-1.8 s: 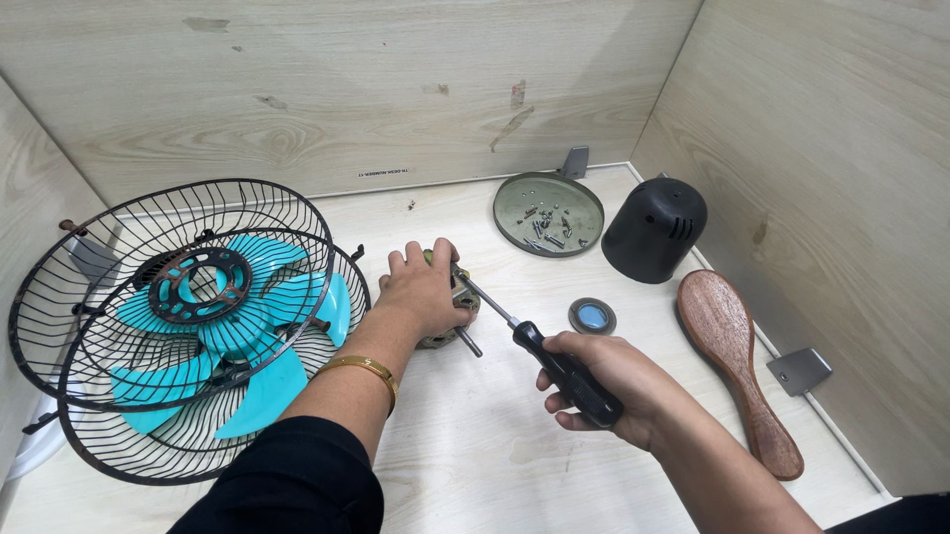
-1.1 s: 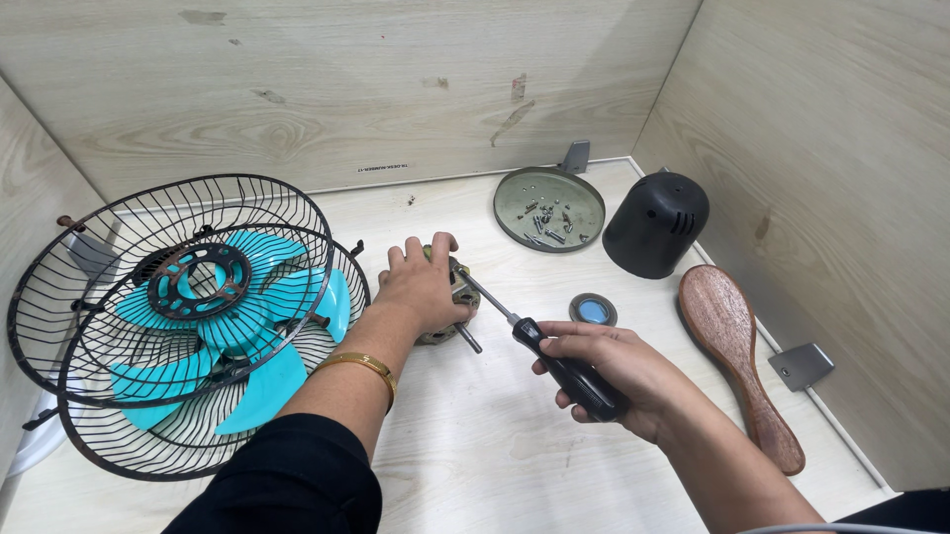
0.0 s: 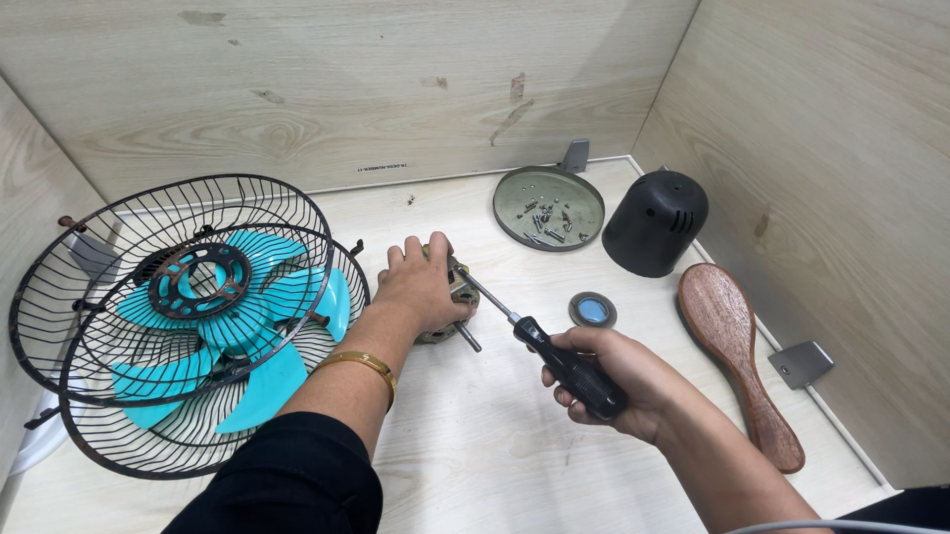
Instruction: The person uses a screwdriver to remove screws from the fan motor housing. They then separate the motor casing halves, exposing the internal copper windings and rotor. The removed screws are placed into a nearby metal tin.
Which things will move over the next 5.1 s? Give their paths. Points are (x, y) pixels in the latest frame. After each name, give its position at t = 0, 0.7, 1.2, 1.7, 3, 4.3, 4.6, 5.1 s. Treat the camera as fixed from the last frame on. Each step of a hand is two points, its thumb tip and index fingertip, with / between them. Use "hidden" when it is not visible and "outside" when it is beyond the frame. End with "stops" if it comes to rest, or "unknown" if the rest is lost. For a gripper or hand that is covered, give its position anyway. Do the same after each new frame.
black-handled screwdriver: (548, 349) (551, 344) (552, 344) (552, 338) (563, 325) (556, 335) stops
right hand: (562, 339)/(549, 358) (567, 334)/(561, 357) (568, 338)/(541, 355) (577, 326)/(546, 343) (590, 313)/(562, 325) (567, 318)/(540, 344) (560, 323)/(556, 343) (560, 324)/(534, 340)

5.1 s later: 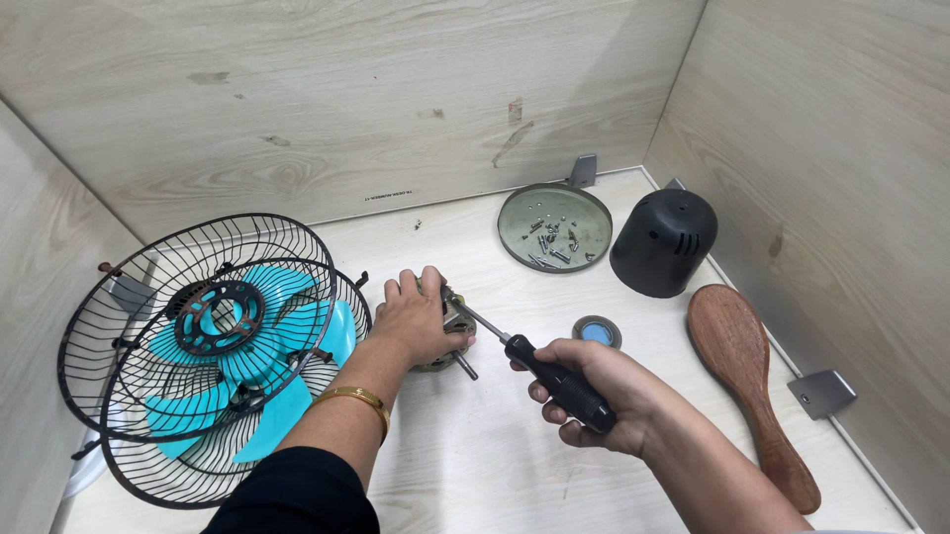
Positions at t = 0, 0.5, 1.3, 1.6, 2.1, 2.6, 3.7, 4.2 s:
right hand: (543, 356)/(518, 372) (553, 345)/(549, 358) (555, 346)/(539, 361) (560, 347)/(527, 358) (545, 347)/(541, 367) (538, 345)/(529, 340) (546, 365)/(535, 367) (547, 367)/(529, 376)

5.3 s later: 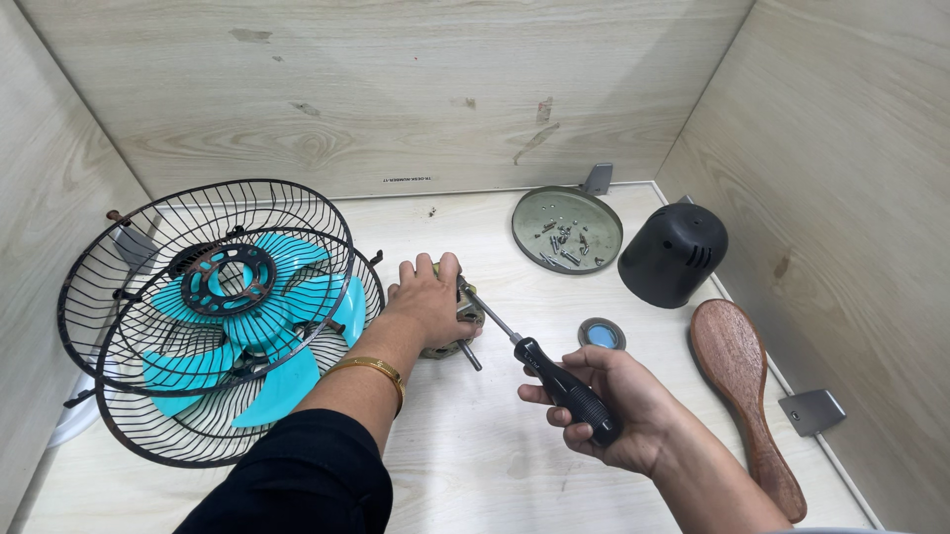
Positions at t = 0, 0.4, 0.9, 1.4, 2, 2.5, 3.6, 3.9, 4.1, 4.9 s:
black-handled screwdriver: (545, 369) (547, 367) (549, 365) (542, 368) (545, 365) (545, 365) (561, 359) (558, 346) stops
right hand: (569, 361)/(531, 376) (559, 360)/(549, 378) (567, 362)/(541, 375) (556, 361)/(522, 373) (557, 355)/(517, 367) (567, 351)/(544, 370) (579, 345)/(566, 366) (577, 329)/(566, 350) (582, 331)/(566, 352) (577, 331)/(552, 354)

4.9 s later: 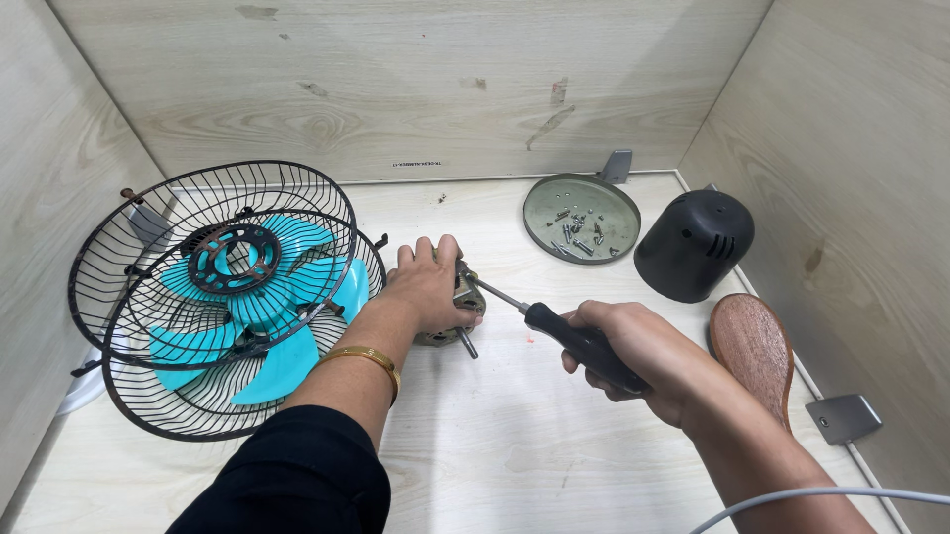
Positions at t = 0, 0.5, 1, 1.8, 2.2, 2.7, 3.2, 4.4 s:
right hand: (575, 316)/(550, 340) (585, 317)/(558, 325) (586, 317)/(559, 340) (586, 326)/(552, 335) (587, 312)/(568, 333) (563, 339)/(553, 325) (567, 334)/(549, 328) (553, 347)/(543, 322)

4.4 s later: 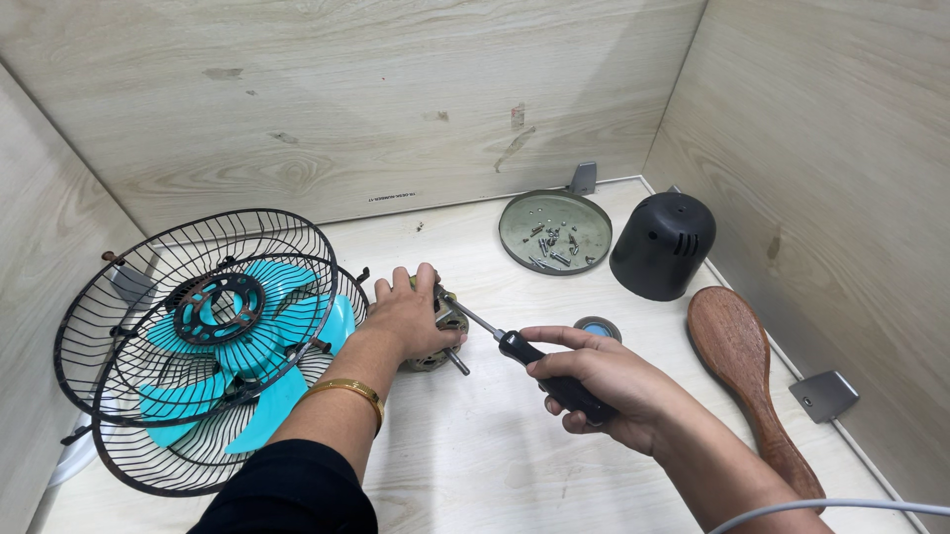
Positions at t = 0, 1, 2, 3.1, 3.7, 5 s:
black-handled screwdriver: (534, 360) (537, 356) (539, 359) (520, 376) (525, 373) (534, 363)
right hand: (534, 365)/(525, 341) (553, 345)/(533, 364) (562, 343)/(541, 358) (532, 360)/(518, 368) (538, 365)/(533, 376) (543, 354)/(527, 364)

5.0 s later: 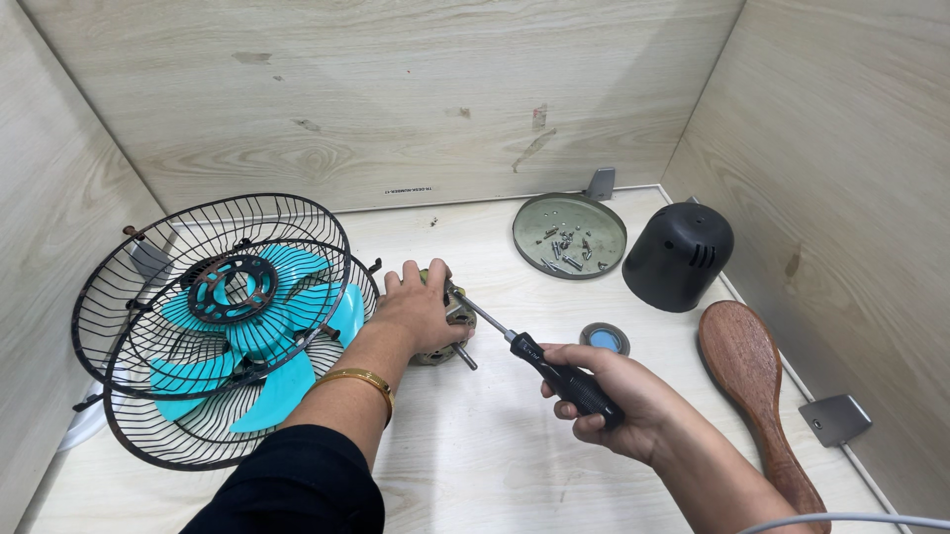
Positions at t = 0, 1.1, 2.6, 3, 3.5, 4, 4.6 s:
right hand: (553, 354)/(537, 363) (550, 352)/(537, 359) (556, 354)/(538, 373) (544, 361)/(532, 366) (545, 359)/(535, 371) (553, 365)/(545, 382) (558, 352)/(559, 373)

